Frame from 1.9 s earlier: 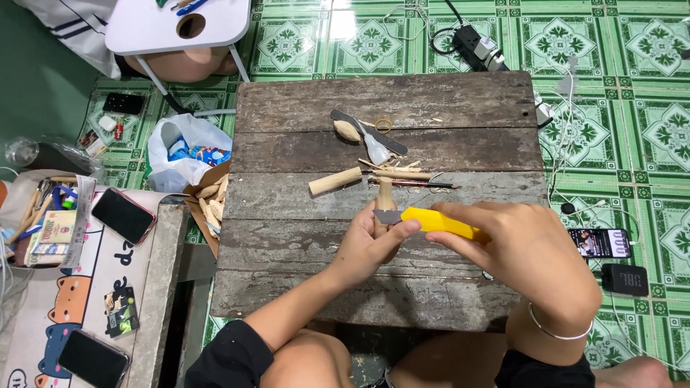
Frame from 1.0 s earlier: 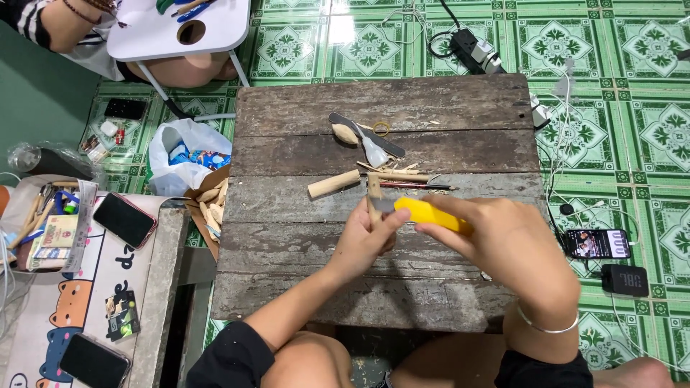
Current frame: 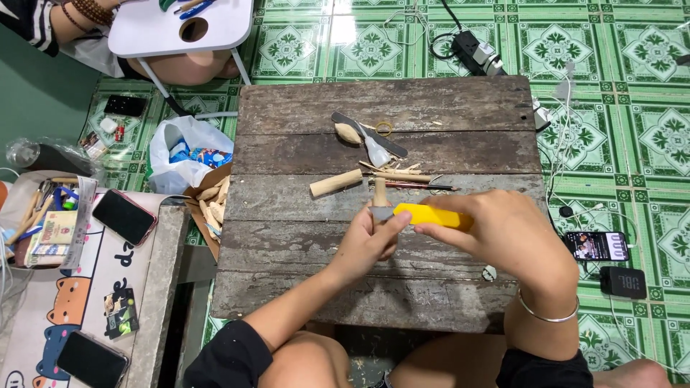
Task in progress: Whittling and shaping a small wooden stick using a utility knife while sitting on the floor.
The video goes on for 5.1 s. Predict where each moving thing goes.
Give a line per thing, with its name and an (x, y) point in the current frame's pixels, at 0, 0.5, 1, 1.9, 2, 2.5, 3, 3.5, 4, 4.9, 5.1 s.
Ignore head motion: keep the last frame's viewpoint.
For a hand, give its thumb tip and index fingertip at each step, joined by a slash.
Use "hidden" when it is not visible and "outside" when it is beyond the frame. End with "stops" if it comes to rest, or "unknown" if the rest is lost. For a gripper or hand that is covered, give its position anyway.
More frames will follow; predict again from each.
yellow utility knife: (426, 217) (434, 226) (426, 213) (427, 209) (431, 216) (415, 210) (440, 207) (420, 230) (418, 226) (423, 231) (423, 234)
left hand: (404, 218)/(399, 219) (412, 228)/(407, 227) (401, 211)/(398, 219) (402, 212)/(396, 216) (403, 220)/(400, 213) (393, 213)/(390, 227) (374, 204)/(398, 192) (406, 237)/(408, 218) (404, 230)/(404, 215) (411, 238)/(406, 217) (411, 245)/(407, 214)
right hand: (426, 229)/(431, 205) (437, 243)/(450, 228) (427, 227)/(435, 190) (435, 229)/(432, 189) (440, 235)/(439, 197) (423, 229)/(429, 185) (448, 230)/(457, 192) (431, 245)/(429, 214) (431, 243)/(432, 210) (435, 244)/(440, 216) (436, 249)/(442, 222)

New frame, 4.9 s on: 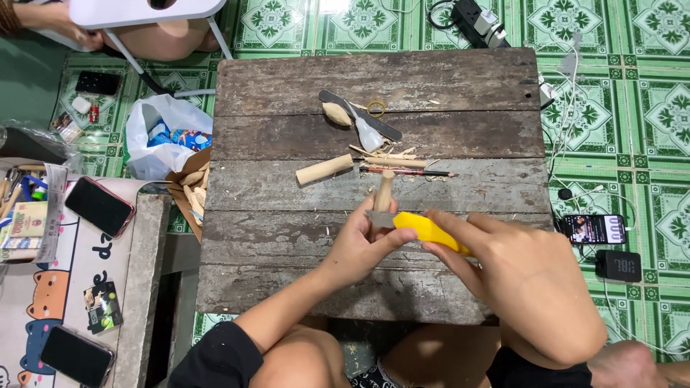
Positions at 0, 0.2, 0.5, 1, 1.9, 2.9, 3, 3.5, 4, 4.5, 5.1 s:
yellow utility knife: (422, 230) (422, 234) (420, 230) (409, 209) (413, 220) (417, 229) (417, 227) (408, 218) (407, 221) (401, 212) (409, 221)
partly whittled wooden stick: (381, 207) (381, 211) (380, 208) (369, 199) (373, 201) (375, 204) (375, 203) (370, 203) (376, 196) stops
left hand: (408, 234)/(403, 210) (408, 242)/(404, 206) (407, 236)/(400, 214) (395, 211)/(392, 206) (397, 222)/(393, 216) (403, 234)/(393, 214) (403, 230)/(396, 212) (394, 218)/(390, 211) (396, 220)/(403, 185) (385, 212)/(391, 211) (396, 222)/(391, 202)
right hand: (435, 245)/(441, 213) (436, 250)/(443, 220) (431, 246)/(444, 217) (419, 225)/(430, 187) (425, 237)/(430, 203) (429, 247)/(432, 210) (429, 246)/(434, 208) (420, 237)/(426, 195) (414, 235)/(421, 206) (411, 228)/(418, 189) (419, 240)/(422, 202)

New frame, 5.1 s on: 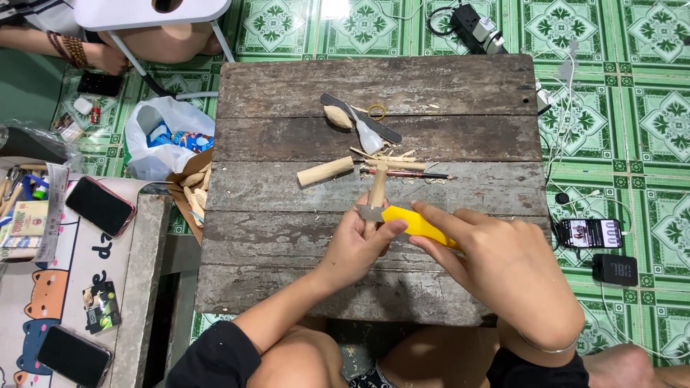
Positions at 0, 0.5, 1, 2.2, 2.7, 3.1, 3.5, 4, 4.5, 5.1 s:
yellow utility knife: (411, 223) (407, 221) (413, 224) (399, 211) (398, 222) (371, 280) outside (421, 225) (404, 236) (405, 234)
partly whittled wooden stick: (375, 200) (370, 204) (373, 206) (363, 206) (360, 217) (328, 226) (346, 217) (365, 208) stops
left hand: (397, 224)/(393, 205) (396, 222)/(392, 214) (400, 233)/(397, 213) (386, 214)/(382, 214) (387, 227)/(386, 235) (288, 266)/(346, 228) (338, 217)/(362, 205) (382, 244)/(382, 188) (393, 245)/(391, 202) (395, 241)/(386, 182)
right hand: (421, 242)/(424, 204) (416, 240)/(421, 201) (424, 240)/(425, 206) (407, 229)/(417, 193) (417, 241)/(421, 200) (397, 321)/(346, 309) (452, 337)/(468, 351) (434, 251)/(437, 200) (419, 258)/(417, 221) (421, 252)/(422, 216)

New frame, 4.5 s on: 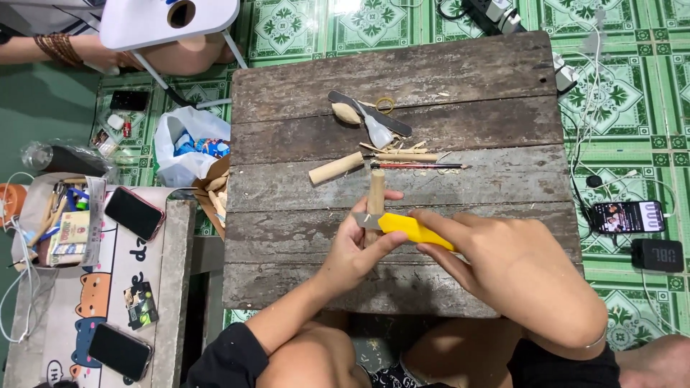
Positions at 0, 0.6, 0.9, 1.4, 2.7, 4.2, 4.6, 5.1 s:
yellow utility knife: (410, 230) (411, 227) (411, 225) (408, 216) (410, 216) (406, 212) (409, 225) (409, 224)
left hand: (402, 239)/(398, 195) (402, 234)/(391, 175) (401, 234)/(390, 176) (397, 227)/(393, 180) (393, 220)/(396, 189) (392, 217)/(390, 209) (396, 230)/(396, 191) (398, 232)/(396, 203)
right hand: (426, 251)/(423, 213) (427, 244)/(427, 208) (428, 244)/(427, 205) (427, 240)/(426, 195) (422, 246)/(426, 210) (420, 232)/(426, 192) (415, 239)/(433, 216) (418, 241)/(436, 215)

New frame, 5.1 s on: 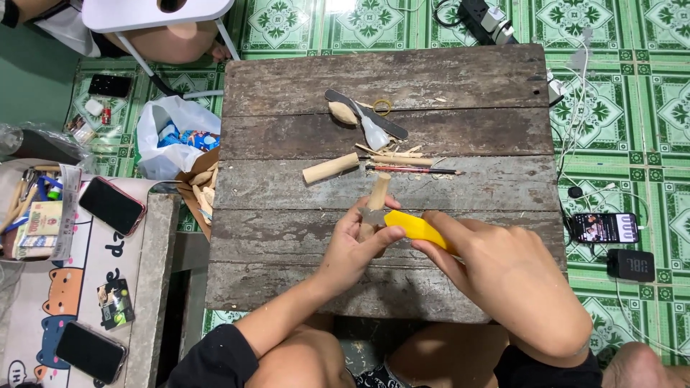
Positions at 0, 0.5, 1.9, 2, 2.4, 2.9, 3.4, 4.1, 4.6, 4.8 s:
yellow utility knife: (412, 228) (409, 224) (397, 209) (397, 212) (407, 223) (408, 221) (408, 220) (414, 228) (413, 229) (416, 235)
left hand: (398, 235)/(396, 207) (397, 230)/(395, 187) (382, 211)/(390, 201) (387, 215)/(387, 186) (394, 226)/(395, 185) (394, 222)/(394, 186) (394, 222)/(391, 189) (398, 230)/(398, 201) (396, 231)/(389, 200) (400, 237)/(393, 224)
right hand: (420, 245)/(438, 220) (417, 238)/(435, 218) (405, 226)/(423, 207) (407, 229)/(422, 205) (416, 237)/(432, 216) (414, 234)/(432, 218) (415, 236)/(433, 217) (422, 240)/(437, 217) (425, 247)/(443, 224) (432, 253)/(441, 228)

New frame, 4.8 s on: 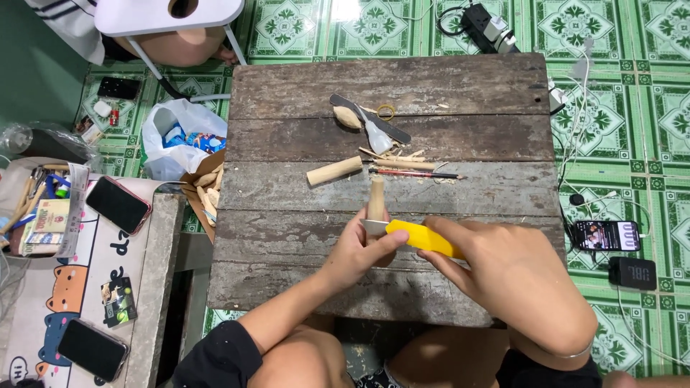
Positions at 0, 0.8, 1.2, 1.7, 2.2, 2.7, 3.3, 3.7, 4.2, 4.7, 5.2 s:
yellow utility knife: (416, 236) (417, 243) (410, 230) (415, 239) (410, 242) (404, 228) (401, 229) (401, 198) (412, 183) (413, 186) (406, 181)
partly whittled wooden stick: (375, 212) (374, 220) (364, 214) (377, 221) (376, 224) (367, 214) (363, 221) (370, 185) (382, 170) (382, 173) (376, 173)
left hand: (400, 239)/(393, 226) (402, 247)/(383, 250) (391, 230)/(382, 238) (404, 249)/(399, 227) (404, 250)/(398, 240) (394, 231)/(395, 233) (392, 234)/(396, 242) (394, 193)/(385, 181) (411, 184)/(399, 171) (409, 186)/(396, 178) (402, 179)/(391, 177)
right hand: (431, 254)/(440, 229) (435, 262)/(436, 230) (425, 250)/(431, 218) (426, 255)/(433, 225) (429, 263)/(428, 226) (415, 244)/(422, 205) (408, 246)/(417, 212) (411, 216)/(410, 192) (411, 191)/(411, 171) (411, 192)/(409, 171) (404, 190)/(404, 168)

